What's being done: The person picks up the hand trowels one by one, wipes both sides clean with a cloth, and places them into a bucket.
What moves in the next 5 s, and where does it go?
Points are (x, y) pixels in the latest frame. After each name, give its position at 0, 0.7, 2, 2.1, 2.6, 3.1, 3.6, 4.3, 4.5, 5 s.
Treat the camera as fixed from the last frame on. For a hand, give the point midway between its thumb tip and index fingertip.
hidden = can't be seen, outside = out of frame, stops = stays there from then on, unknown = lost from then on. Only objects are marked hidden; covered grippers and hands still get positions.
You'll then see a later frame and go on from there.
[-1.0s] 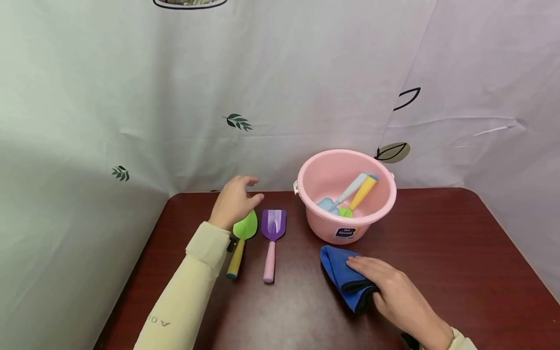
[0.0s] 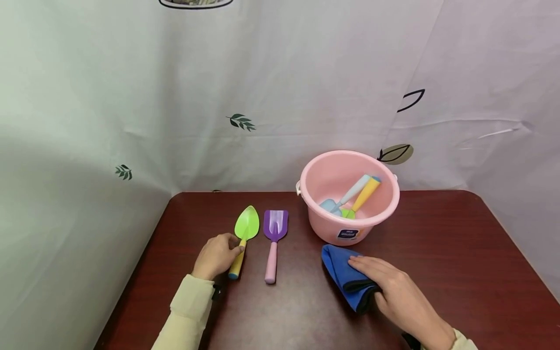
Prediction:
green pointed trowel with yellow handle: (244, 238) (244, 239) (245, 234) (247, 235) (263, 246) (277, 261) (290, 274) (303, 277) stops
blue cloth with black trim: (349, 277) (350, 277) (350, 275) (350, 274) (350, 270) (346, 270) (341, 268) (334, 276) stops
left hand: (234, 247) (234, 251) (233, 250) (235, 251) (248, 263) (259, 278) (270, 289) (285, 289) (286, 288) (292, 283)
right hand: (365, 277) (365, 276) (366, 275) (367, 274) (368, 273) (364, 272) (358, 273) (343, 279) (338, 280) (332, 290)

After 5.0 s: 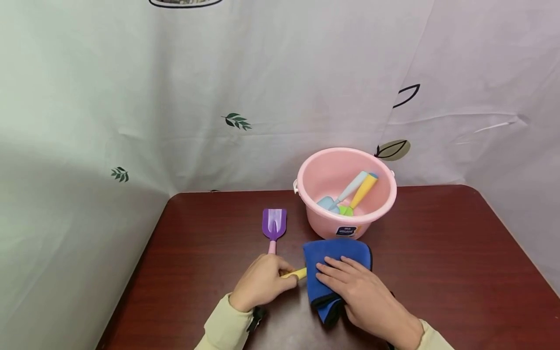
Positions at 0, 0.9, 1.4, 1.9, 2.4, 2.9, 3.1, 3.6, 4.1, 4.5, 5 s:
green pointed trowel with yellow handle: (304, 273) (307, 272) (304, 273) (297, 270) (292, 268) (298, 272) (301, 272) stops
blue cloth with black trim: (335, 276) (341, 275) (347, 272) (354, 268) (354, 265) (345, 265) (340, 266) (333, 275) stops
left hand: (291, 281) (288, 282) (284, 283) (277, 282) (272, 280) (277, 282) (280, 283) stops
right hand: (330, 288) (336, 283) (349, 279) (360, 275) (364, 271) (355, 272) (350, 274) (337, 279) (326, 282) (327, 286) (330, 285)

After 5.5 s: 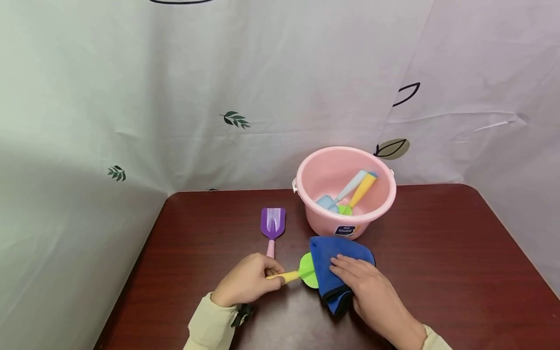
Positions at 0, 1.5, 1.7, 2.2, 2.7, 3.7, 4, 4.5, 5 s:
green pointed trowel with yellow handle: (300, 273) (291, 262) (294, 265) (301, 264) (304, 267) (303, 268) (300, 266) (297, 264) (293, 263)
blue cloth with black trim: (339, 271) (352, 261) (349, 262) (342, 262) (334, 266) (330, 274) (339, 270) (345, 269) (350, 267)
left hand: (278, 285) (272, 273) (275, 277) (285, 275) (287, 277) (288, 277) (285, 275) (282, 275) (276, 273)
right hand: (343, 279) (367, 264) (364, 263) (356, 265) (342, 269) (335, 281) (345, 276) (351, 273) (359, 270)

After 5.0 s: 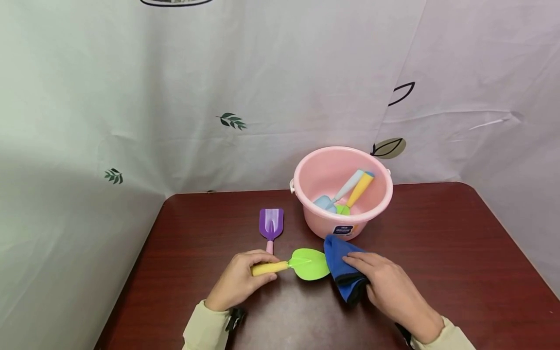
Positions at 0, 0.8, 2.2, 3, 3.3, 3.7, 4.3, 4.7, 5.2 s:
green pointed trowel with yellow handle: (291, 263) (298, 266) (299, 264) (289, 259) (279, 255) (263, 231) (279, 189) (293, 176) (310, 185)
blue cloth with black trim: (348, 266) (334, 265) (334, 269) (344, 267) (347, 266) (349, 274) stops
left hand: (274, 273) (283, 276) (284, 273) (266, 271) (255, 266) (237, 244) (252, 198) (271, 179) (299, 180)
right hand: (356, 269) (342, 269) (338, 276) (351, 276) (356, 273) stops

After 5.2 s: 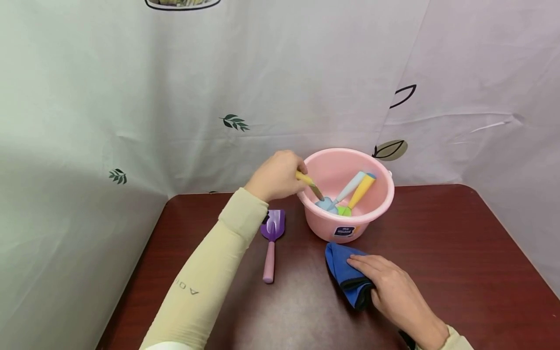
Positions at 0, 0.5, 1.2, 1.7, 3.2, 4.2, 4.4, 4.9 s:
green pointed trowel with yellow handle: (312, 185) (317, 194) (313, 190) (339, 192) stops
left hand: (301, 181) (314, 186) (311, 172) (304, 163) (256, 243) (266, 263) (266, 262) (267, 267)

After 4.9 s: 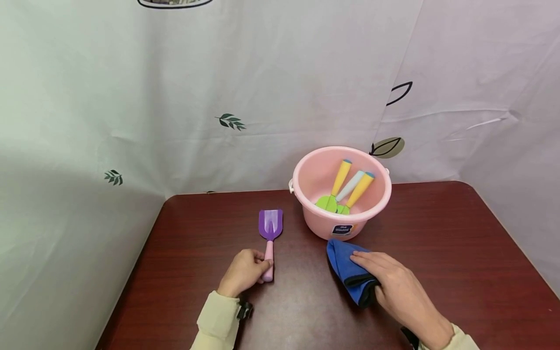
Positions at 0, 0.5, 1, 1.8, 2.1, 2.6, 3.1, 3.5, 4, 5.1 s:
purple trowel with pink handle: (270, 242) (269, 243) (272, 245) (284, 266) (289, 271) (298, 274) (300, 273) (301, 274) (301, 275) (292, 269)
blue cloth with black trim: (352, 272) (352, 271) (352, 268) (353, 265) (350, 264) (342, 267) (333, 269) (328, 272) (327, 276) (342, 271)
left hand: (265, 266) (264, 269) (259, 271) (258, 284) (261, 286) (267, 284) (268, 279) (272, 276) (273, 276) (258, 269)
right hand: (365, 270) (366, 269) (365, 267) (367, 266) (364, 267) (356, 269) (335, 270) (326, 275) (324, 282) (345, 275)

